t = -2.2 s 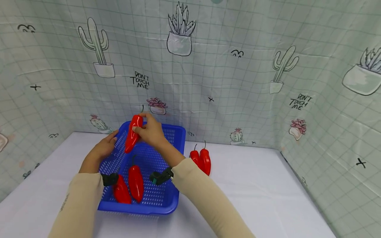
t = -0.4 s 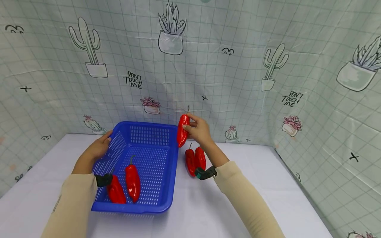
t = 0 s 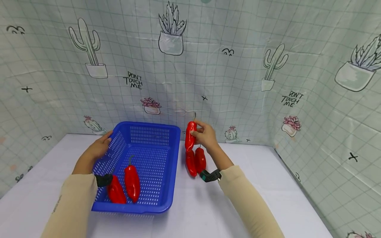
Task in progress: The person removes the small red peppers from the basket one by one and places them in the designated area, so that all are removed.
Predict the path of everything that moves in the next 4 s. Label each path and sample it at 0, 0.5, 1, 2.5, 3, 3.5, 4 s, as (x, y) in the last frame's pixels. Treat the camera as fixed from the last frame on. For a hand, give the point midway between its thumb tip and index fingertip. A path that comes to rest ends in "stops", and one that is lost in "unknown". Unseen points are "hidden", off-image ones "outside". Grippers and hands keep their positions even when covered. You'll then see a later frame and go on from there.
small red pepper: (190, 136) (204, 141) (206, 149) (210, 155) (209, 159) stops
right hand: (194, 126) (208, 132) (209, 140) (213, 147) (212, 148) (215, 144) (192, 130)

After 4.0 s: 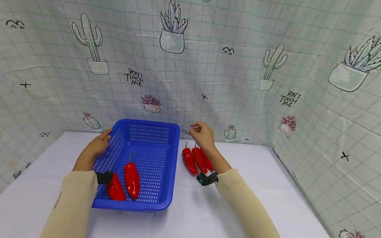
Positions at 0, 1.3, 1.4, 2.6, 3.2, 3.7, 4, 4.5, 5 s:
small red pepper: (132, 180) (132, 180) (132, 180) hidden (131, 190) (133, 182) (129, 175) (126, 172) (125, 166)
right hand: (192, 129) (139, 133) (139, 133) unknown

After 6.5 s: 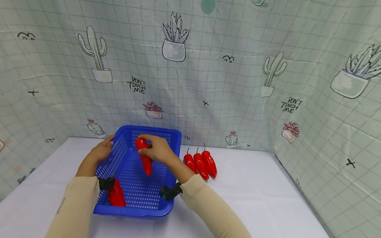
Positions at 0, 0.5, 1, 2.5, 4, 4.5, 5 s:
small red pepper: (145, 157) (157, 147) (173, 147) (199, 148) (215, 154) (216, 156) (214, 158)
right hand: (142, 143) (157, 134) (172, 133) (199, 135) (215, 143) (217, 147) (216, 152)

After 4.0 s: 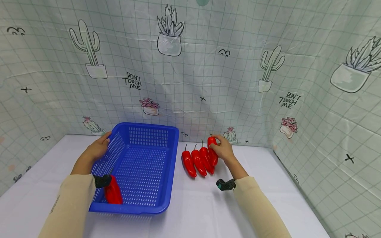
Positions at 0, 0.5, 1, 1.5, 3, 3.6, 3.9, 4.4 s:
right hand: (213, 139) (215, 143) (214, 148) (215, 151) (164, 123) (133, 137) (131, 143) (120, 161)

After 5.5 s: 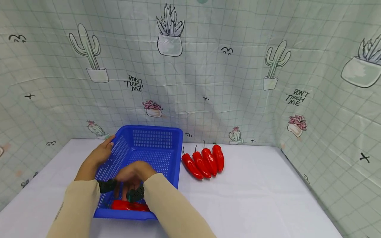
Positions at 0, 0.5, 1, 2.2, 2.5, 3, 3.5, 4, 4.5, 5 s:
small red pepper: (129, 206) (136, 206) (141, 204) (139, 171) (135, 169) (134, 164) (146, 155) (154, 153) (168, 148) (175, 144)
right hand: (117, 189) (124, 203) (126, 200) (133, 160) (132, 156) (132, 152) (143, 143) (152, 139) (168, 135) (176, 131)

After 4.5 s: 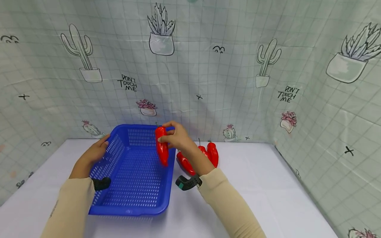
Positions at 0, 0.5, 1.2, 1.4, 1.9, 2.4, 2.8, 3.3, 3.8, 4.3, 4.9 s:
small red pepper: (162, 146) (169, 142) (192, 138) (200, 137) (220, 141) (227, 147) (226, 149) (225, 151) (223, 151) (222, 152) (222, 155)
right hand: (162, 133) (170, 129) (193, 126) (201, 126) (220, 130) (227, 136) (227, 137) (227, 141) (226, 140) (225, 141) (222, 147)

